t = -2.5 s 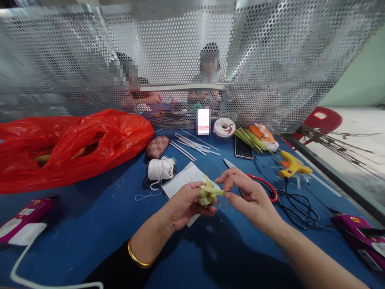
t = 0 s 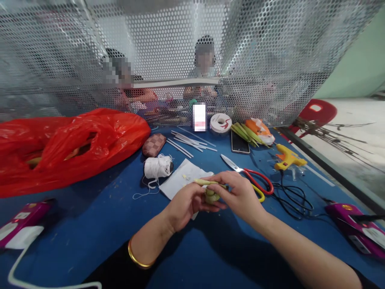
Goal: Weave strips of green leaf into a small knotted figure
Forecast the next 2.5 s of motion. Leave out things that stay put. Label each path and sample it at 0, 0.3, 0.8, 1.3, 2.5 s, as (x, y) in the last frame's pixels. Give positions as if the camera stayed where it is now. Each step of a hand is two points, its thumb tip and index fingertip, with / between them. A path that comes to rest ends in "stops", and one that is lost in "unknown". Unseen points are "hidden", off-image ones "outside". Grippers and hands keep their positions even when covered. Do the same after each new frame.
woven green leaf figure: (211, 192) (210, 189) (203, 189) (207, 192) (205, 193)
left hand: (214, 187)/(223, 186) (207, 176)/(218, 179) (198, 171)/(212, 176) (203, 172)/(215, 184) (204, 174)/(207, 178)
right hand: (209, 184)/(205, 186) (207, 188)/(210, 190) (212, 180)/(210, 190) (219, 173)/(219, 178) (203, 189)/(208, 200)

